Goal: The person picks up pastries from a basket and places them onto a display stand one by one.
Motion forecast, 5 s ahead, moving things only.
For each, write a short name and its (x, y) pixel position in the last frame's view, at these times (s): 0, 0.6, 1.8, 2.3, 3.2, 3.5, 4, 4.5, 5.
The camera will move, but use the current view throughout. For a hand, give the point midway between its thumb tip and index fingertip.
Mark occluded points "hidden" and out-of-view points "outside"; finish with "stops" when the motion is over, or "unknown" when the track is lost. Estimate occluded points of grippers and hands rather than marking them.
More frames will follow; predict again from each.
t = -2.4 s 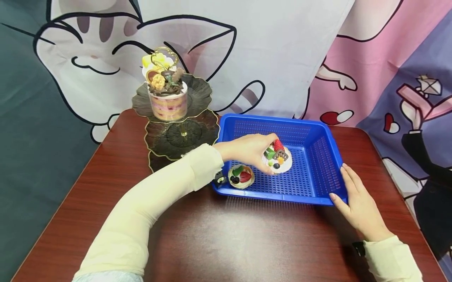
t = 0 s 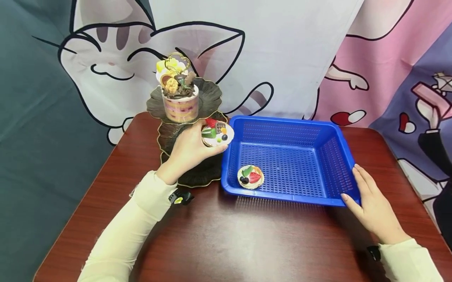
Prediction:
cupcake with strawberry and chocolate: (218, 135) (205, 133) (199, 133) stops
left hand: (217, 135) (204, 134) (197, 132) (195, 132) (211, 158) (236, 173) (250, 169) (253, 173) (252, 178)

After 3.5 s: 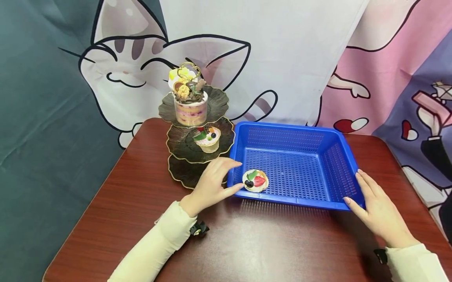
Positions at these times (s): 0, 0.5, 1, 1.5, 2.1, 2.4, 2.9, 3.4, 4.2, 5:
cupcake with strawberry and green leaf: (255, 181) (255, 181) (255, 181) (257, 182) (258, 182) (258, 181) (262, 178) (262, 175) (255, 170) (234, 171)
left hand: (242, 175) (255, 172) (258, 176) (257, 181) (255, 183) (256, 182) (261, 180) (261, 177) (256, 172) (234, 173)

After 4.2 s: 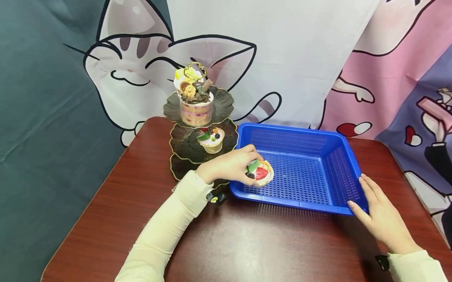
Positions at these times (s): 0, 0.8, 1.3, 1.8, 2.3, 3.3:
cupcake with strawberry and green leaf: (259, 172) (238, 173) (216, 169) (197, 158) (180, 143) (187, 136)
left hand: (259, 174) (237, 175) (216, 170) (195, 158) (178, 143) (189, 129)

